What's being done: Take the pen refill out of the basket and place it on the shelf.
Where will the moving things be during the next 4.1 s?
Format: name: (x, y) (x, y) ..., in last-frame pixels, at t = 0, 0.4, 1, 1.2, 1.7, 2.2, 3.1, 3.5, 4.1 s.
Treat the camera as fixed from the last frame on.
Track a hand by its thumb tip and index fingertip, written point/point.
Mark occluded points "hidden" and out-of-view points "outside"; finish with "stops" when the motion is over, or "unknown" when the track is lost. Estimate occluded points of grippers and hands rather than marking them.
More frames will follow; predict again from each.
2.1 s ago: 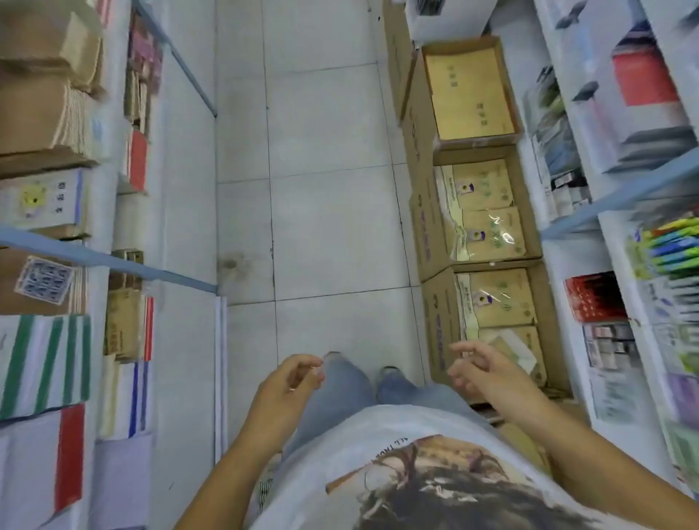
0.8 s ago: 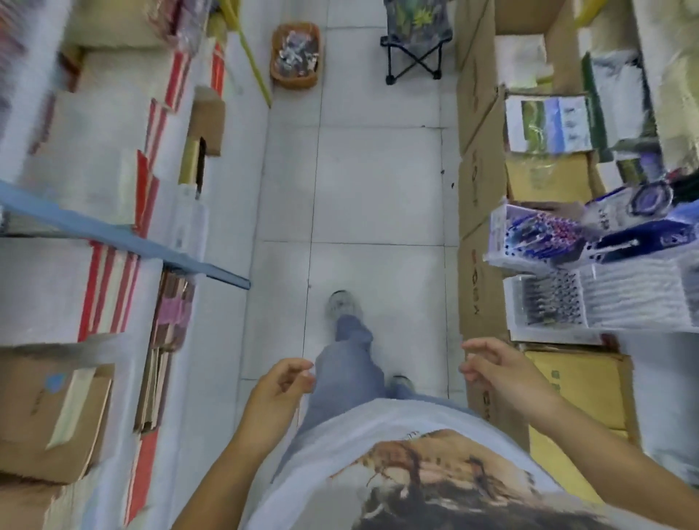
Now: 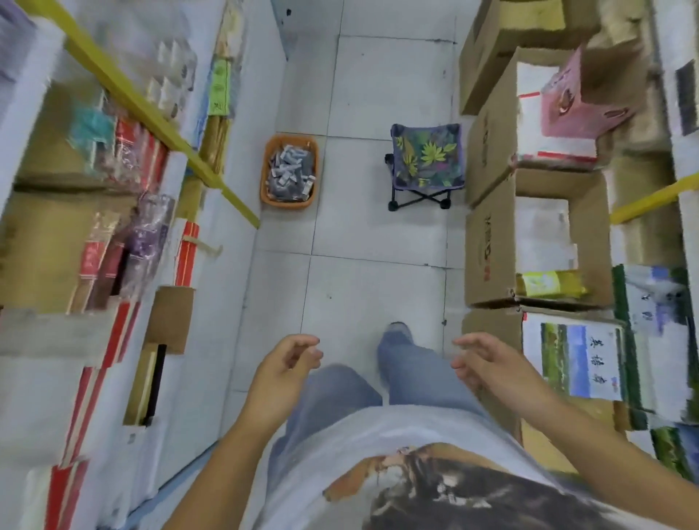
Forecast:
clear lead refill case: hidden hidden hidden hidden hidden hidden hidden (299, 159) (267, 128)
left hand: (313, 349)/(319, 345) (283, 213)/(284, 208) (249, 60)/(248, 56) (250, 66)/(249, 58) (279, 97)/(275, 88) (295, 160)/(294, 158) (306, 176)/(294, 180) (297, 178)/(297, 179) (269, 130)/(265, 137)
right hand: (465, 357)/(452, 346) (407, 159)/(395, 157) (337, 7)/(329, 11) outside (285, 20)/(276, 25) (287, 121)/(285, 127) (309, 170)/(300, 164) (300, 156)/(294, 154) (271, 130)/(267, 124)

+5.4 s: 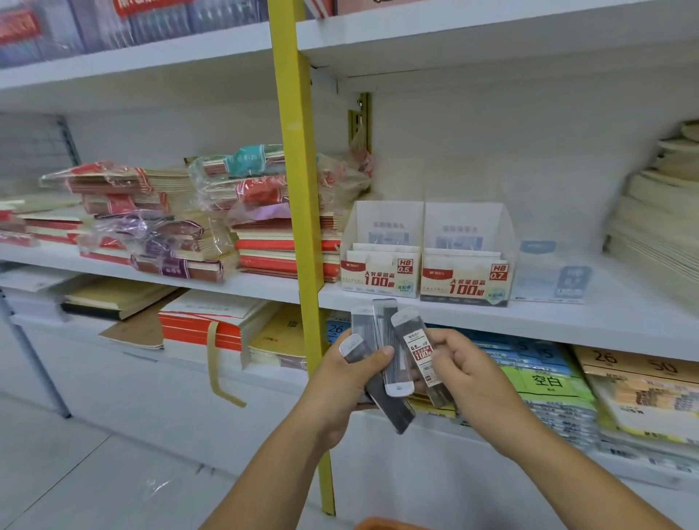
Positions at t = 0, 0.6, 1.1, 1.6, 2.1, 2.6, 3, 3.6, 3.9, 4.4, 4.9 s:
clear lead refill case: (421, 355) (415, 193) (366, 222) (357, 222) (357, 222) (357, 222) (357, 222) hidden hidden hidden hidden
clear lead refill case: (392, 348) (340, 271) (330, 258) (341, 261) (368, 241) (359, 248) (384, 192) (364, 228) (350, 202) (350, 202) hidden
clear lead refill case: (365, 329) (315, 260) (306, 249) (318, 249) (325, 245) (310, 242) (304, 241) (309, 249) (331, 248) (366, 235) (374, 199)
clear lead refill case: (378, 385) (332, 307) (324, 293) (330, 295) (331, 293) (321, 289) (318, 287) (317, 293) (329, 296) (328, 308) (313, 299)
left hand: (390, 344)/(381, 326) (341, 271)/(335, 253) (332, 261)/(319, 241) (340, 260)/(333, 244) (346, 250)/(347, 237) (332, 252)/(328, 243) (322, 248)/(321, 240) (323, 256)/(323, 252) (338, 254)/(348, 253) (341, 265)/(346, 247) (326, 262)/(332, 264)
right hand: (429, 349)/(409, 339) (413, 192)/(421, 161) (370, 215)/(366, 193) (349, 217)/(342, 204) (372, 214)/(366, 203) (366, 243)/(363, 236) (381, 189)/(380, 143) (365, 211)/(356, 194) (333, 229)/(326, 232) (372, 210)/(361, 204) (385, 180)/(389, 165)

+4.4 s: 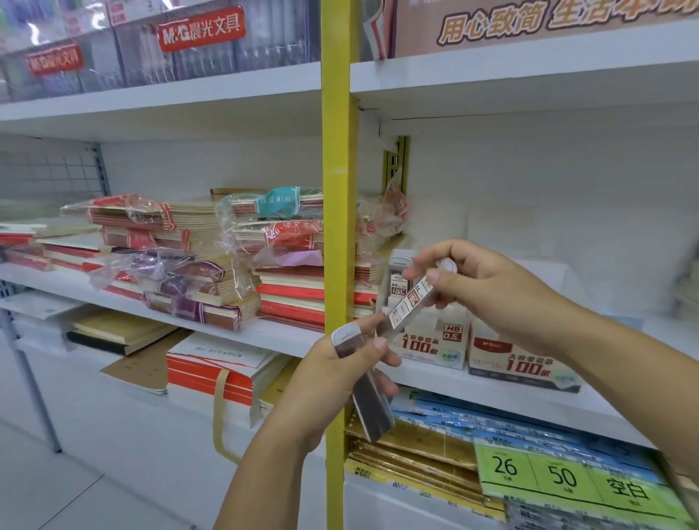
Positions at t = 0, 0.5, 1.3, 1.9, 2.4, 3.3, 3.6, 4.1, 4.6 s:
clear lead refill case: (415, 298) (424, 255) (401, 281) hidden hidden hidden hidden hidden hidden
clear lead refill case: (364, 382) (346, 368) (347, 353) (394, 280) (405, 269) (402, 277) stops
left hand: (382, 330)/(388, 309) (363, 322)/(370, 326) (362, 326)/(361, 315) (381, 322)/(373, 292) (393, 338)/(386, 291) outside outside outside outside
right hand: (423, 271)/(411, 262) (438, 235)/(445, 219) (404, 263)/(403, 249) (413, 249)/(413, 239) (409, 249)/(405, 236) outside outside outside outside

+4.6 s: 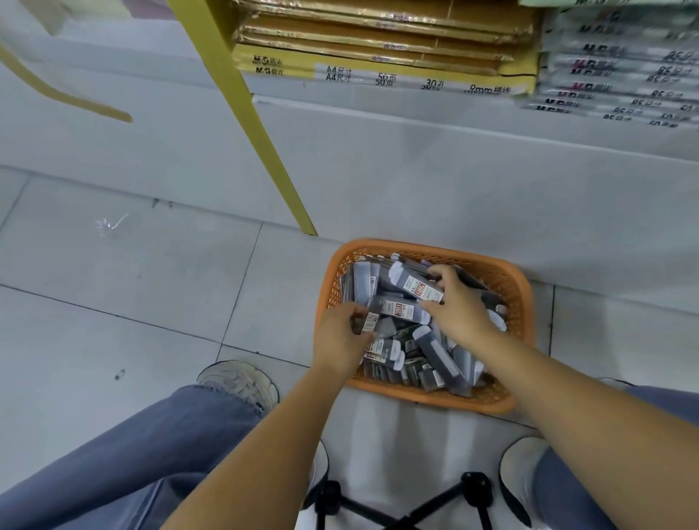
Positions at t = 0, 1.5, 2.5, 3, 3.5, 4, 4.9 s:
clear lead refill case: (418, 285) outside hidden hidden hidden hidden hidden
left hand: (376, 334)/(368, 317) outside unknown

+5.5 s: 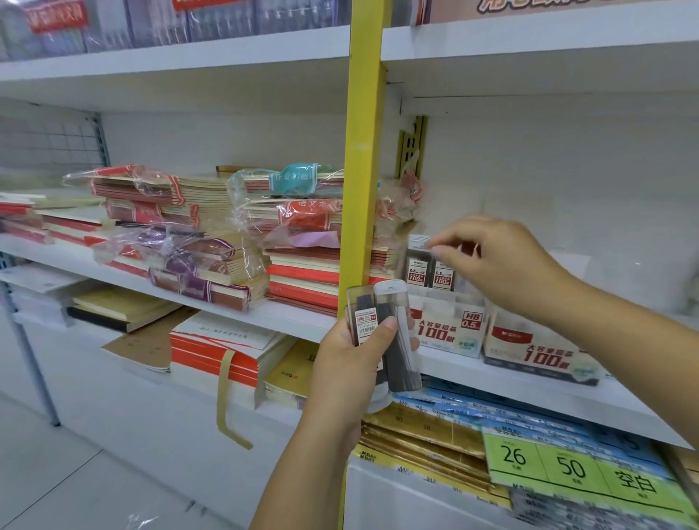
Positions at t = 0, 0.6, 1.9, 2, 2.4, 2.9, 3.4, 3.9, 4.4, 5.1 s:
clear lead refill case: (399, 335) (434, 316) (442, 273) (442, 277) hidden hidden hidden hidden hidden hidden
clear lead refill case: (367, 329) (382, 341) (378, 329) (388, 328) (423, 307) (420, 307) (447, 258) (447, 265) (447, 273) (447, 273)
clear lead refill case: hidden (391, 406) (361, 358) (367, 358) (383, 366) (359, 350) (366, 340) (403, 333) (424, 329) (469, 223)
left hand: (387, 316)/(394, 306) (406, 330)/(409, 323) (385, 318)/(395, 309) (393, 317)/(400, 307) (412, 340)/(411, 313) (376, 309)/(385, 307) (371, 308)/(381, 301) (407, 326)/(415, 310) (410, 339)/(401, 303) (434, 332)/(419, 278)
right hand: (430, 249)/(417, 247) (441, 281)/(429, 272) (424, 243)/(413, 227) (417, 253)/(401, 241) (446, 276)/(436, 258) (425, 306)/(401, 255) (448, 249)/(448, 229) (426, 269)/(409, 259) (449, 319)/(443, 298) (469, 216)/(483, 176)

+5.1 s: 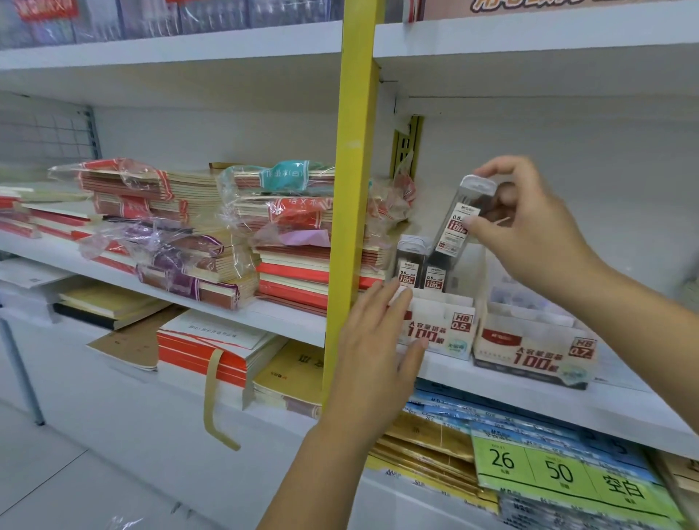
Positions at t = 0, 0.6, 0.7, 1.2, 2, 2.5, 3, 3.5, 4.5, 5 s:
clear lead refill case: (460, 223) (435, 271) stops
bunch of lead refill cases: hidden hidden hidden hidden outside outside outside outside (458, 491) (449, 477)
clear lead refill case: hidden hidden hidden hidden hidden outside outside outside (513, 472) (515, 436)
left hand: (424, 333)/(410, 279) (422, 340)/(411, 284) (417, 345)/(408, 290) outside outside outside outside outside (491, 463)/(471, 440) (475, 449)/(452, 427)
right hand: (460, 216)/(474, 176) (439, 258)/(433, 231) (452, 251)/(440, 219) outside outside outside outside outside (494, 504)/(504, 407) (506, 468)/(508, 425)

